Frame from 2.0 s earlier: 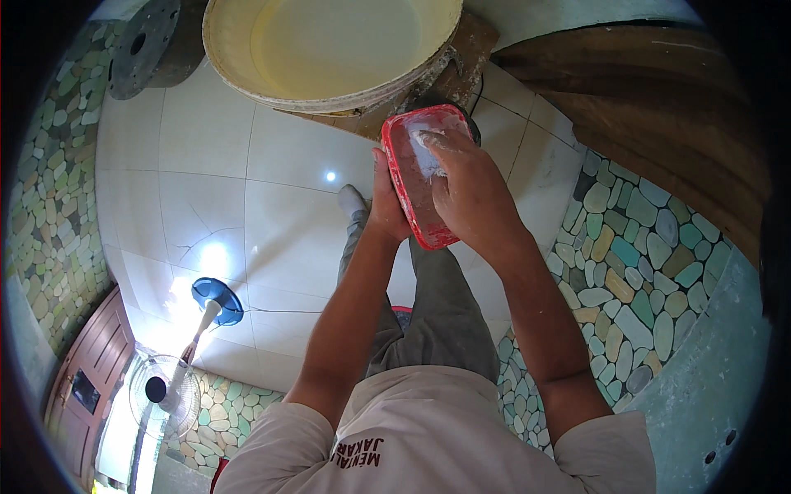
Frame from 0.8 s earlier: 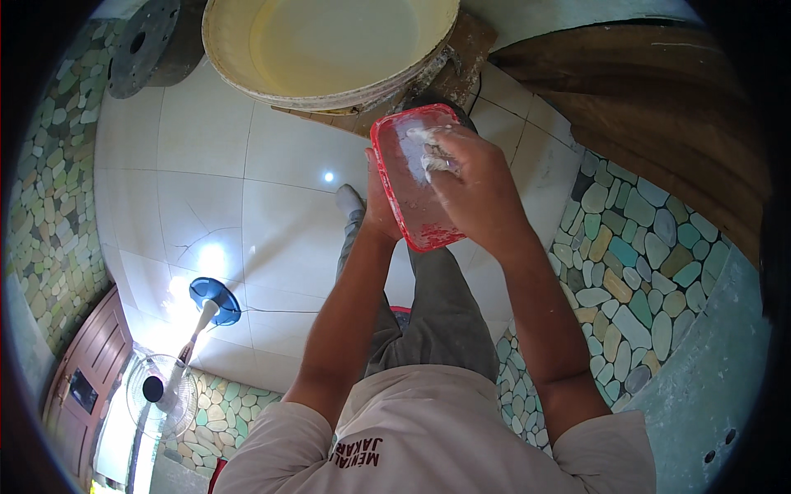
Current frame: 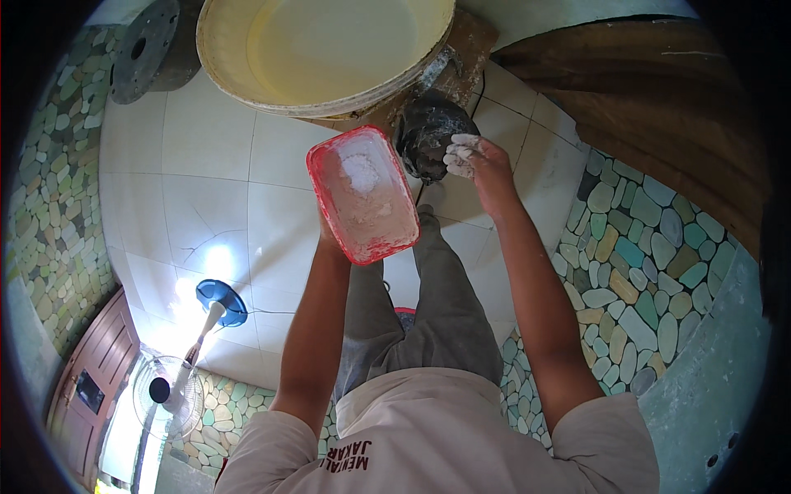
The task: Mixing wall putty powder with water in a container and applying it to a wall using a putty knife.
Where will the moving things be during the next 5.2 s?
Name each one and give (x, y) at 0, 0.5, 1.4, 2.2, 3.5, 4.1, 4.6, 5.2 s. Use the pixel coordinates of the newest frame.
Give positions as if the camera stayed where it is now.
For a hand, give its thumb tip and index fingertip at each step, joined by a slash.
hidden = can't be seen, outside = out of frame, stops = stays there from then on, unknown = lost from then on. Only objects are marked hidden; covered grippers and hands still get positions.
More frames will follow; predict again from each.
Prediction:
red plastic putty container: (363, 194) (363, 201) (364, 206) (374, 199) (428, 157) (431, 155) (434, 154) (424, 156)
left hand: (326, 169)/(370, 155) (323, 176)/(358, 163) (317, 179)/(357, 167) (324, 176)/(365, 164) (371, 126)/(429, 116) (376, 129)/(425, 115) (374, 127)/(426, 113) (364, 124)/(430, 109)
right hand: (463, 149)/(454, 139) (418, 148)/(416, 137) (414, 139)/(416, 129) (426, 150)/(429, 143) (425, 130)/(422, 113) (445, 125)/(435, 104) (452, 133)/(442, 115) (427, 155)/(420, 136)

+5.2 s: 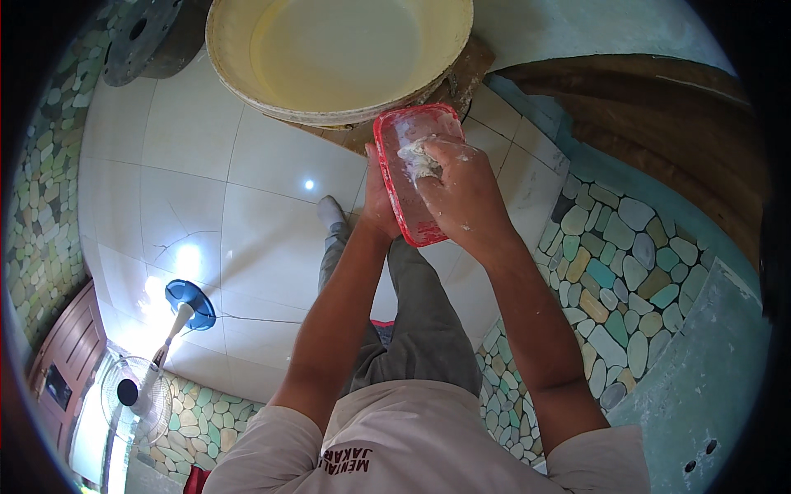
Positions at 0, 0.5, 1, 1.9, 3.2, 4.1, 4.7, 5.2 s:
red plastic putty container: (418, 174) (431, 171) (432, 177) (466, 195) (484, 196) (481, 190) (483, 190) (456, 188)
left hand: (363, 137)/(427, 128) (372, 137)/(428, 124) (386, 141)/(440, 132) (420, 147)/(478, 147) (436, 144)/(495, 145) (423, 139)/(487, 138) (428, 145)/(490, 138) (388, 148)/(459, 134)
right hand: (426, 176)/(421, 156) (474, 171)/(461, 139) (461, 208)/(452, 179) (516, 226)/(507, 191) (526, 184)/(520, 146) (538, 201)/(529, 156) (529, 202)/(525, 171) (507, 230)/(492, 191)

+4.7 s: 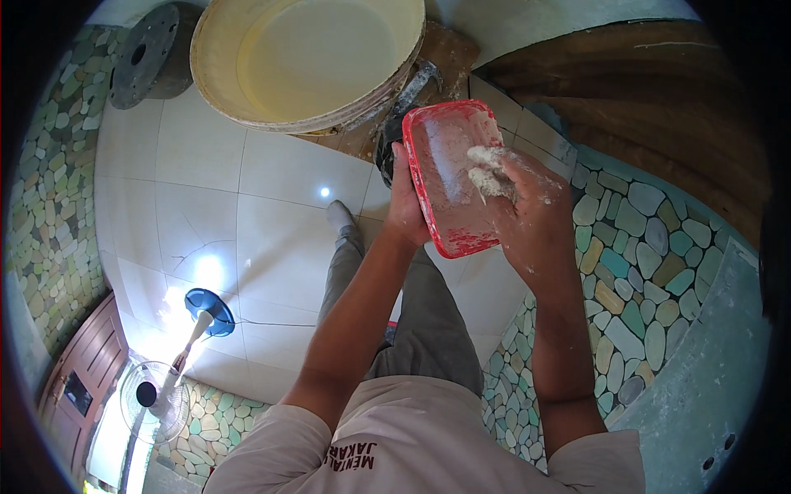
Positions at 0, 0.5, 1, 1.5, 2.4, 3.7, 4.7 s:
red plastic putty container: (455, 178) (434, 179) (417, 198) (390, 299) (153, 382) (72, 281) (68, 93)
left hand: (393, 139)/(460, 126) (364, 147)/(431, 127) (344, 169)/(408, 149) (271, 269)/(388, 207) (91, 356)/(104, 325) (42, 259)/(55, 211) unknown
right hand: (494, 182)/(485, 151) (471, 213)/(449, 174) (470, 211)/(451, 169) (531, 385)/(516, 314) (120, 487)/(77, 445) unknown

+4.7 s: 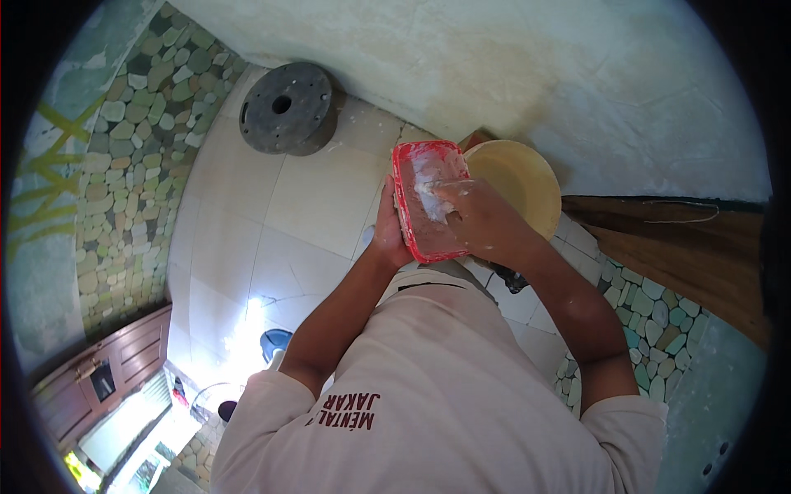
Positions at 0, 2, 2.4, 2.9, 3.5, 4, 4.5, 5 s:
red plastic putty container: (431, 200) (383, 162) (393, 167) (401, 173) (382, 192) (389, 210) (399, 203) (397, 211)
left hand: (396, 171)/(446, 169) (343, 124)/(405, 127) (354, 127)/(414, 134) (381, 143)/(422, 153) (361, 179)/(415, 174) (368, 203)/(410, 188) (377, 194)/(426, 186) (374, 202)/(423, 192)
right hand: (452, 216)/(434, 189) (393, 178)/(384, 139) (398, 177)/(392, 157) (543, 166)/(527, 146) (480, 197)/(479, 200) (479, 211)/(481, 214) (480, 207)/(483, 210) (500, 193)/(484, 196)

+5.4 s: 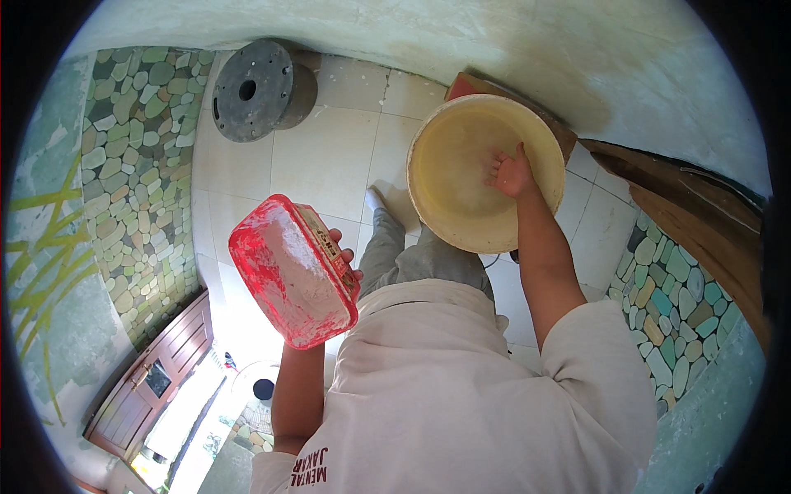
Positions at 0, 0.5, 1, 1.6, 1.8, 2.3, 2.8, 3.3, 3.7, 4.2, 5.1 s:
red plastic putty container: (294, 270) (295, 269) (292, 279) (296, 276) (298, 269) (282, 225) (203, 188) (188, 146) (201, 109) (215, 73) (195, 53)
left hand: (265, 268)/(332, 228) (265, 268)/(332, 227) (262, 280)/(329, 236) (262, 272)/(334, 235) (265, 260)/(340, 232) (262, 214)/(306, 195) (176, 169)/(205, 149) (168, 125)/(194, 109) (181, 101)/(220, 84) (195, 57)/(228, 45) (182, 33)/(212, 26)
right hand: (518, 143)/(488, 150) (496, 151)/(487, 145) (488, 163)/(491, 163) (503, 141)/(490, 148) (523, 139)/(493, 140) (498, 178)/(500, 170) (492, 168)/(497, 170) (462, 155)/(452, 157) (479, 152)/(469, 151) (499, 179)/(500, 179) (496, 207)/(502, 202)

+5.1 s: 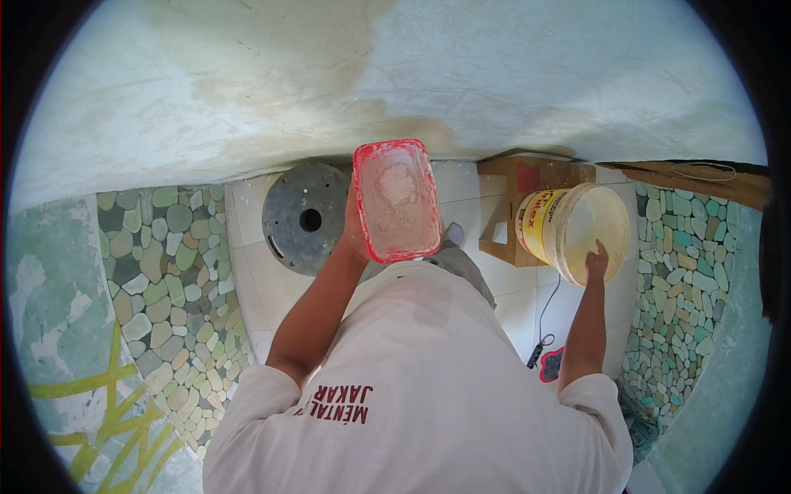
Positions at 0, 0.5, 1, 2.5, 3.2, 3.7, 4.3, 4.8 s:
red plastic putty container: (397, 200) (393, 203) (393, 234) (408, 226) (413, 219) (418, 214) (411, 215) (423, 210)
left hand: (356, 172)/(406, 167) (358, 185)/(395, 180) (368, 213)/(398, 203) (397, 218)/(425, 214) (400, 210)/(429, 207) (404, 204)/(435, 202) (398, 202)/(429, 203) (387, 190)/(421, 181)
right hand: (588, 250)/(589, 245) (592, 246)/(592, 248) (539, 158)/(539, 159) (517, 179)/(538, 175) (513, 181)/(541, 172) (513, 181)/(540, 175) (513, 179)/(532, 178) (547, 168)/(545, 162)

